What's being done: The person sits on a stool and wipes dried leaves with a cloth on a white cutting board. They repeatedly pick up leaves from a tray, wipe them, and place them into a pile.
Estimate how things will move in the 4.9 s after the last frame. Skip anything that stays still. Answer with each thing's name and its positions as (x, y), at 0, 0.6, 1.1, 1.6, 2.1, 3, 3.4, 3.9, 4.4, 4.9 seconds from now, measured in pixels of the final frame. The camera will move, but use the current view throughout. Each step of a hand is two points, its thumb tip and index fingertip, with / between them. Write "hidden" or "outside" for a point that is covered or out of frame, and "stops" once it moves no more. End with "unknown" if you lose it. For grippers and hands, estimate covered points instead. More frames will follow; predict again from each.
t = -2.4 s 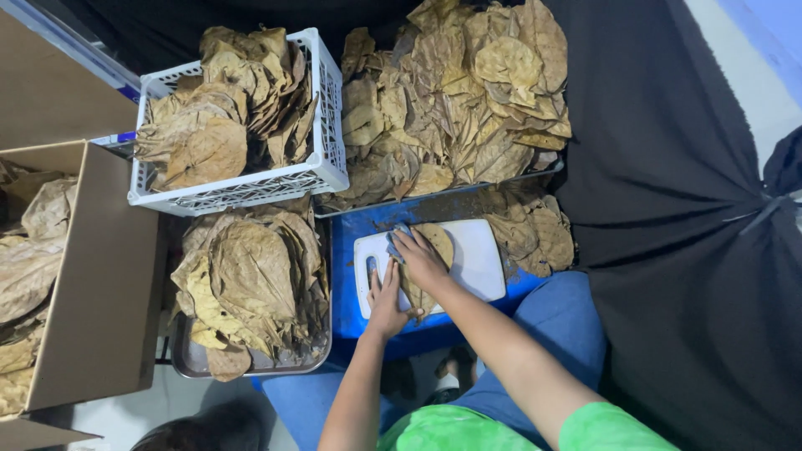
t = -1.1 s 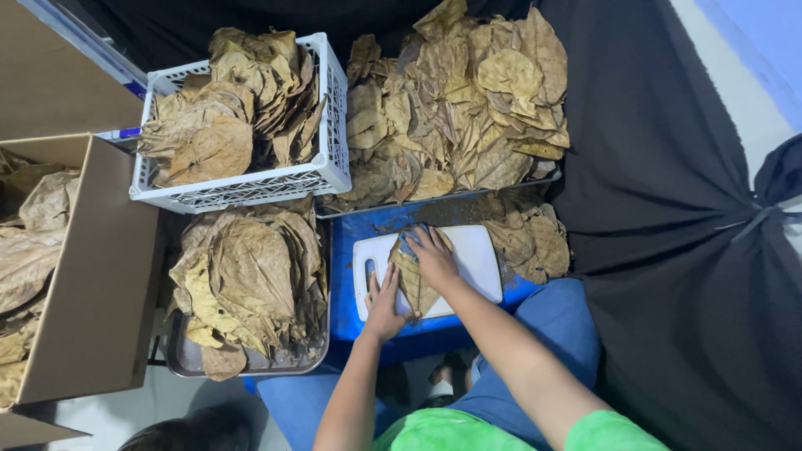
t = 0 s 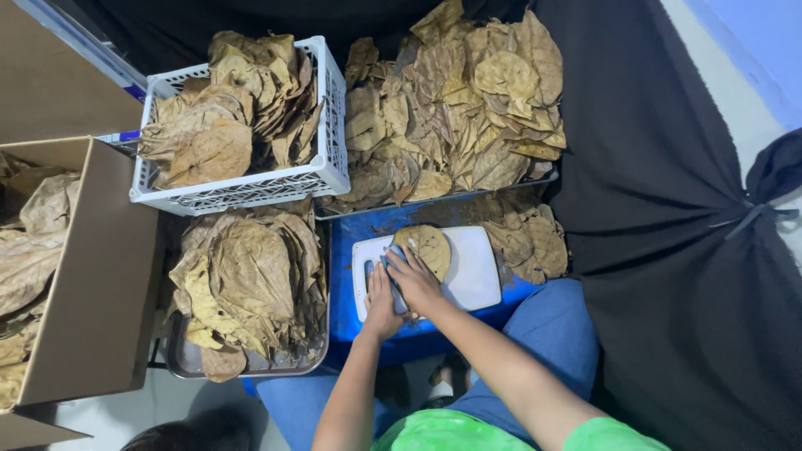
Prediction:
blue-grey wiping cloth: (392, 259) (414, 264) (405, 275) (391, 248) (407, 294) (414, 238) (412, 286) (429, 255) (432, 239) (415, 298)
left hand: (417, 316)/(383, 265) (418, 314)/(393, 268) (420, 315)/(389, 266) (418, 315)/(390, 265) (405, 314)/(397, 270) stops
right hand: (404, 281)/(390, 267) (429, 285)/(406, 273) (414, 311)/(399, 280) (405, 276)/(386, 255) (416, 322)/(403, 302) (423, 256)/(414, 231) (427, 308)/(405, 299) (419, 279)/(425, 254) (437, 258)/(429, 238) (419, 322)/(414, 302)

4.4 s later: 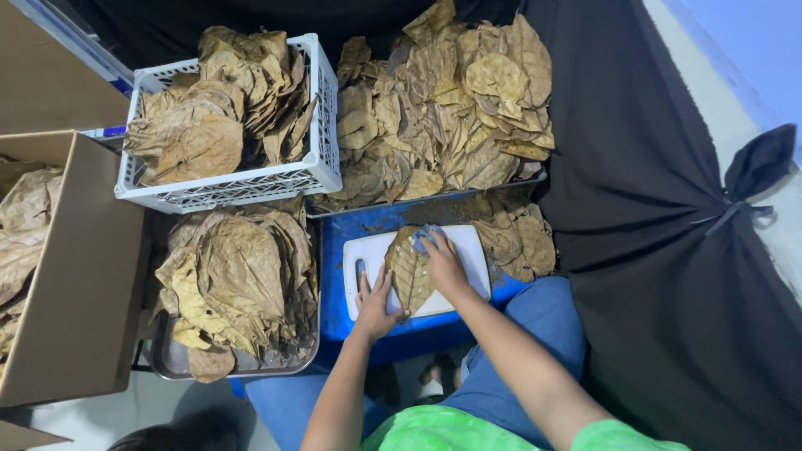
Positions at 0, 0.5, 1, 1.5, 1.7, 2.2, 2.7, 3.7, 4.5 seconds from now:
blue-grey wiping cloth: (426, 239) (409, 298) (427, 253) (421, 259) (400, 293) (394, 258) (404, 252) (413, 228) (450, 238)
left hand: (411, 312)/(391, 270) (402, 318)/(389, 270) (409, 316)/(390, 271) (409, 314)/(390, 269) (397, 316)/(389, 269) (410, 316)/(382, 266) (412, 314)/(391, 268) (412, 317)/(388, 271) (400, 299)/(376, 286)
right hand: (431, 258)/(423, 238) (413, 322)/(408, 301) (436, 277)/(427, 248) (428, 277)/(410, 264) (407, 318)/(395, 304) (405, 288)/(388, 265) (415, 274)/(394, 261) (420, 247)/(410, 226) (385, 270)/(388, 269)

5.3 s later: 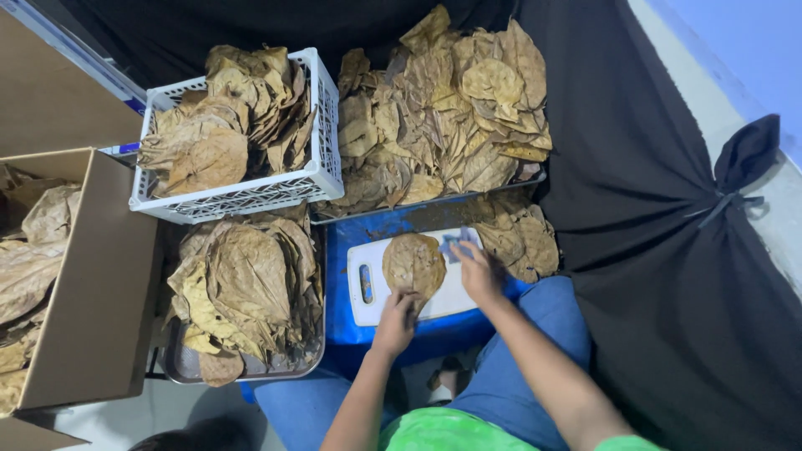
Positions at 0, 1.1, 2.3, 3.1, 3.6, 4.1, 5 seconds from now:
blue-grey wiping cloth: (459, 244) (422, 238) (425, 255) (407, 294) (403, 261) (404, 243) (392, 264)
left hand: (414, 312)/(421, 299) (418, 316)/(405, 285) (419, 318)/(401, 279) (406, 318)/(397, 276) (418, 318)/(387, 271) (418, 317)/(393, 277) (416, 318)/(383, 271)
right hand: (463, 261)/(450, 246) (434, 266)/(417, 237) (420, 277)/(417, 254) (418, 317)/(400, 304) (416, 290)/(398, 267) (415, 264)/(398, 246) (406, 288)/(388, 274)

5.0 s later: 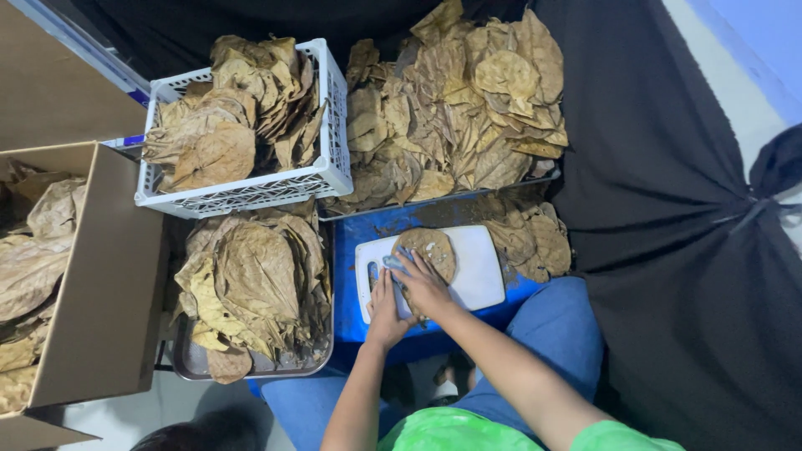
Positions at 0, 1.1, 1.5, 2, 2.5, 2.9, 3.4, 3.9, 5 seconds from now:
blue-grey wiping cloth: (397, 262) (412, 292) (402, 255) (410, 261) (416, 286) (421, 242) (422, 277) (436, 268) (417, 288)
left hand: (421, 317)/(389, 269) (416, 319)/(394, 270) (419, 320)/(392, 271) (420, 320)/(402, 280) stops
right hand: (412, 286)/(393, 271) (424, 314)/(410, 300) (407, 282)/(396, 263) (419, 279)/(399, 268) (425, 310)/(415, 293) (423, 264)/(418, 246) (429, 295)/(416, 282) (424, 295)/(432, 276) (420, 312)/(416, 296)

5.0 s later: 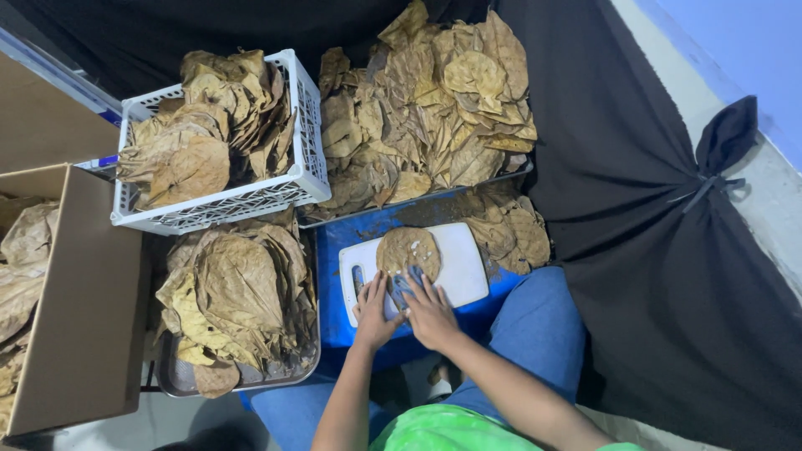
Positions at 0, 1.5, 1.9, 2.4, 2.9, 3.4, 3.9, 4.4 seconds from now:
blue-grey wiping cloth: (405, 286) (449, 239) stops
yellow-brown dried leaf with small holes: (409, 259) (335, 260) (231, 270) stops
pale tan oval dried leaf: hidden hidden hidden hidden hidden hidden (370, 98) (410, 264)
left hand: (407, 312)/(387, 275) (399, 314)/(388, 281) (406, 313)/(397, 283) (405, 311)/(398, 294) (400, 306)/(395, 281) (401, 306)/(396, 281) (404, 305)/(399, 281) (397, 304)/(372, 270)
right hand: (409, 309)/(404, 294) (353, 301)/(335, 279) (256, 310)/(230, 307) (336, 265)/(299, 234) (433, 162)/(424, 129) (436, 149)/(433, 128) (410, 153)/(393, 123) (432, 327)/(423, 297)

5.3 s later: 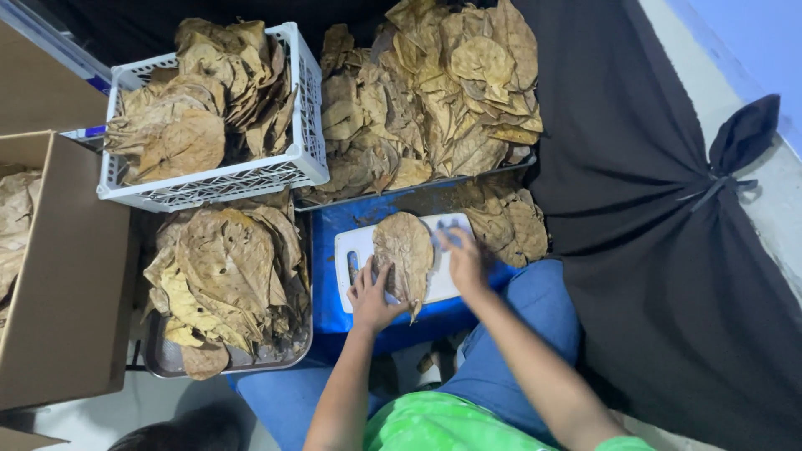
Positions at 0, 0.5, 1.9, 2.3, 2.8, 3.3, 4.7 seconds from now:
blue-grey wiping cloth: (447, 234) (406, 276) (410, 274) (416, 233) (406, 250) (399, 270) (394, 262)
right hand: (446, 244)/(435, 234) (413, 305)/(401, 277) (415, 302)/(405, 273) (419, 259)/(407, 227) (416, 272)/(395, 253) (411, 296)/(392, 277) (408, 289)/(391, 274)

